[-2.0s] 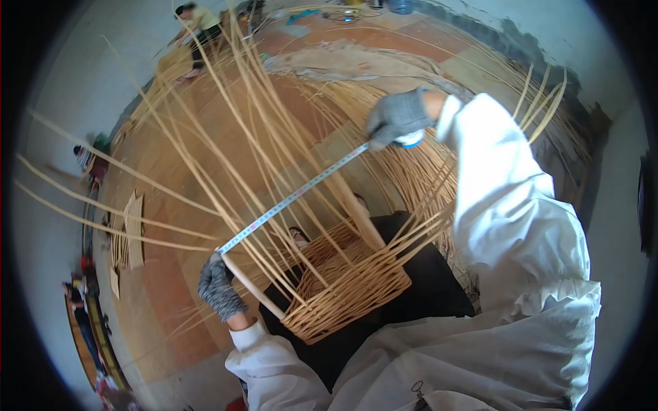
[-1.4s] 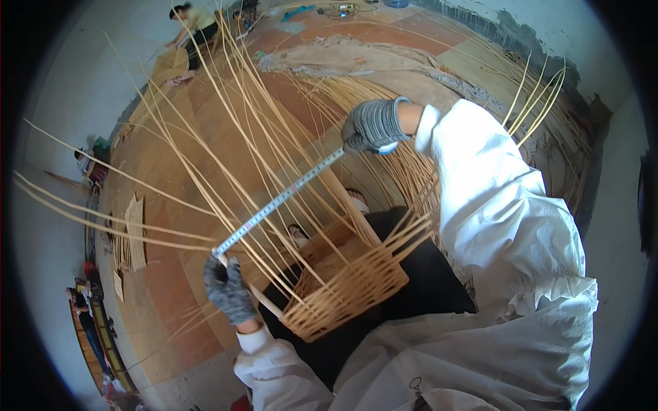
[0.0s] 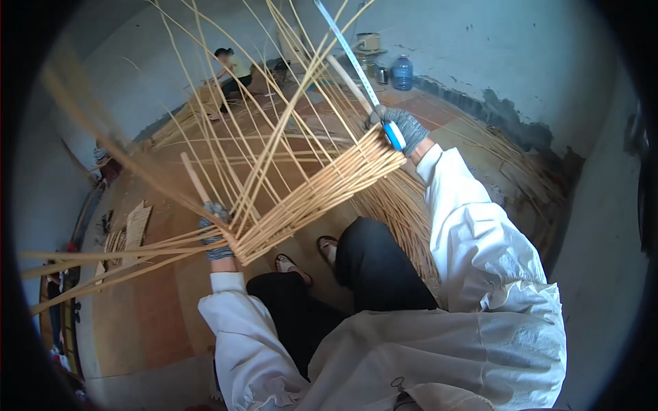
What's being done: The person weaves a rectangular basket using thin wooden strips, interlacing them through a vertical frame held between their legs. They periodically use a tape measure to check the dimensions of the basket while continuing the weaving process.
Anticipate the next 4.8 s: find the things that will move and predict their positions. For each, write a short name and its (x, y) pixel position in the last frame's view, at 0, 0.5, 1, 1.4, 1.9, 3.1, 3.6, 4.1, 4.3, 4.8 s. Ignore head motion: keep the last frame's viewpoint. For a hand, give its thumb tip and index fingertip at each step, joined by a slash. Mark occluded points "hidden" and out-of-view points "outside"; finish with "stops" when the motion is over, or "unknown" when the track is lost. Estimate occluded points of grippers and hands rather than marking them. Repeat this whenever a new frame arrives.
partly woven rectangular wicker basket: (308, 195) (324, 208) (321, 207) (323, 208) (281, 137) (336, 193) (331, 193) (320, 187) (293, 198) (311, 241)
blue and white tape measure: (394, 136) (403, 157) (411, 152) (410, 160) (414, 86) (425, 137) (416, 151) (409, 153) (394, 140) (371, 203)
left hand: (206, 210)/(210, 199) (223, 221)/(229, 212) (219, 217)/(223, 209) (220, 220)/(225, 214) (129, 163)/(134, 156) (233, 218)/(238, 211) (222, 188)/(230, 184) (207, 204)/(213, 205) (203, 241)/(210, 240) (234, 252)/(239, 245)
right hand: (376, 111)/(377, 119) (390, 134)/(385, 140) (392, 139)/(390, 144) (394, 150)/(390, 153) (400, 51)/(386, 50) (407, 130)/(404, 134) (404, 129)/(402, 139) (398, 119)/(394, 134) (390, 112)/(384, 130) (365, 185)/(362, 192)

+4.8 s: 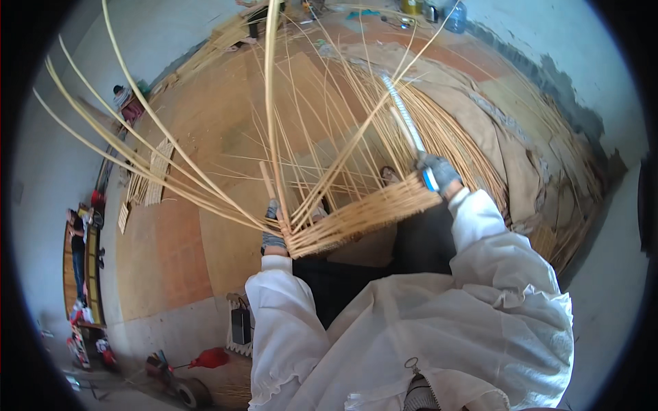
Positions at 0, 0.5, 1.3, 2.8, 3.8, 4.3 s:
partly woven rectangular wicker basket: (360, 211) (359, 216) (357, 214) (350, 224) stops
blue and white tape measure: (430, 180) (414, 146) (436, 116) hidden hidden hidden
left hand: (272, 214)/(278, 205) (273, 181)/(270, 173) (244, 176)/(247, 183) (277, 209)/(282, 201) (281, 208)/(287, 214) (287, 211)/(294, 209)
right hand: (426, 159)/(421, 166) (385, 148)/(401, 152) (416, 114)/(419, 115) (321, 174)/(318, 173) (375, 219)/(356, 218) (304, 159)/(300, 154)

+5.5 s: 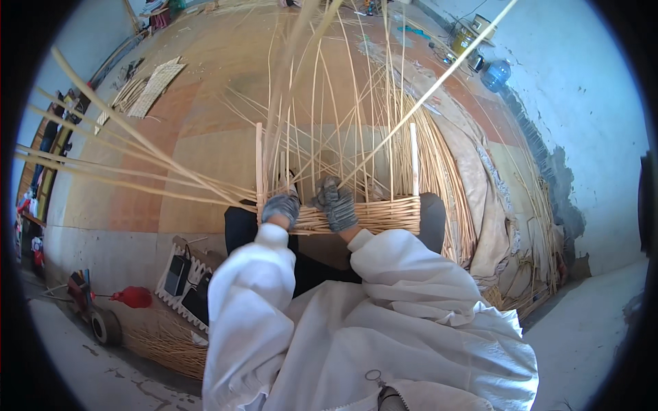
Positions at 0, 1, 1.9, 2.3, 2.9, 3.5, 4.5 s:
partly woven rectangular wicker basket: (344, 211) (342, 214) (335, 221) (348, 214) (363, 211) (349, 214) (321, 208)
left hand: (291, 203)/(292, 199) (329, 229)/(317, 195) (349, 204)/(328, 210) (374, 188)/(353, 173) (421, 224)/(404, 188) (369, 236)/(376, 196) (265, 191)/(259, 188)
right hand: (326, 183)/(323, 190) (392, 171)/(389, 173) (383, 147)/(379, 129) (444, 194)/(440, 187) (463, 193)/(457, 189) (415, 231)/(423, 201) (246, 185)/(252, 185)

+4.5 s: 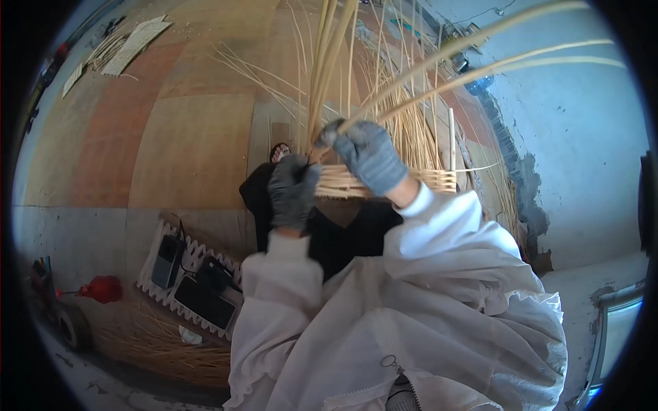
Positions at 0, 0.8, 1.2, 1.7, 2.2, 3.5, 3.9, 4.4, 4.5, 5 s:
left hand: (310, 156)/(298, 152) (323, 169)/(304, 162) (323, 177)/(296, 167) (323, 159)/(300, 159) (313, 160)/(291, 158) (392, 179)/(376, 158) (387, 203)/(374, 164) (375, 162)/(359, 152) (398, 159)/(382, 145) (397, 175)/(387, 174)
right hand: (327, 142)/(326, 143) (390, 143)/(385, 151) (387, 170)/(382, 169) (326, 120)/(323, 113) (392, 123)/(390, 120) (428, 169)/(418, 166) (445, 163)/(445, 166) (438, 169)/(430, 172) (450, 180)/(445, 182) (449, 127)/(457, 115)

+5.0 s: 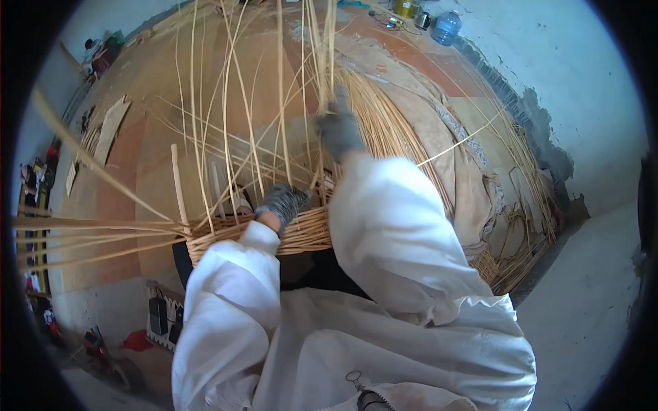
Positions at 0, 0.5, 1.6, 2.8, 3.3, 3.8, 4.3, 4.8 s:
partly woven rectangular wicker basket: (276, 226) (277, 228) (263, 231) (275, 234) (271, 232) (277, 234) (280, 222) (275, 232)
left hand: (303, 200)/(296, 201) (323, 206)/(301, 179) (215, 246)/(208, 223) (237, 222)/(236, 215) (264, 257)/(244, 218) (282, 204)/(271, 203) (301, 157)/(282, 146) (342, 198)/(317, 176)
right hand: (333, 124)/(343, 100) (381, 158)/(368, 172) (285, 195)/(286, 198) (281, 168)/(282, 159) (322, 178)/(320, 183) (285, 135)/(289, 115) (381, 167)/(383, 163) (359, 114)/(356, 102)

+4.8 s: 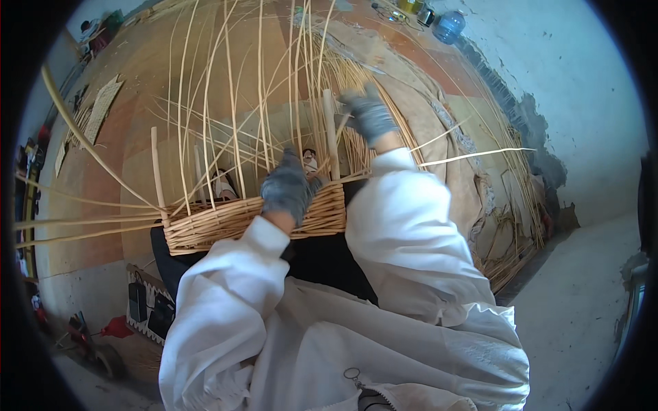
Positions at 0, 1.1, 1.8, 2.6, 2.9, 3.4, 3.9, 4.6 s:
partly woven rectangular wicker basket: (257, 218) (256, 216) (269, 213) (250, 214) (258, 218) (249, 215) (256, 199) (246, 222)
left hand: (329, 185)/(304, 161) (403, 195)/(393, 190) (332, 146)/(333, 139) (343, 223)/(337, 169) (337, 213)/(338, 185) (168, 179)/(178, 170) (161, 182)/(173, 175) (194, 225)/(193, 206)
right hand: (354, 99)/(351, 86) (332, 157)/(328, 155) (329, 171)/(337, 166) (340, 154)/(343, 150) (340, 133)/(348, 134) (224, 178)/(214, 159) (132, 243)/(132, 226) (256, 194)/(259, 190)

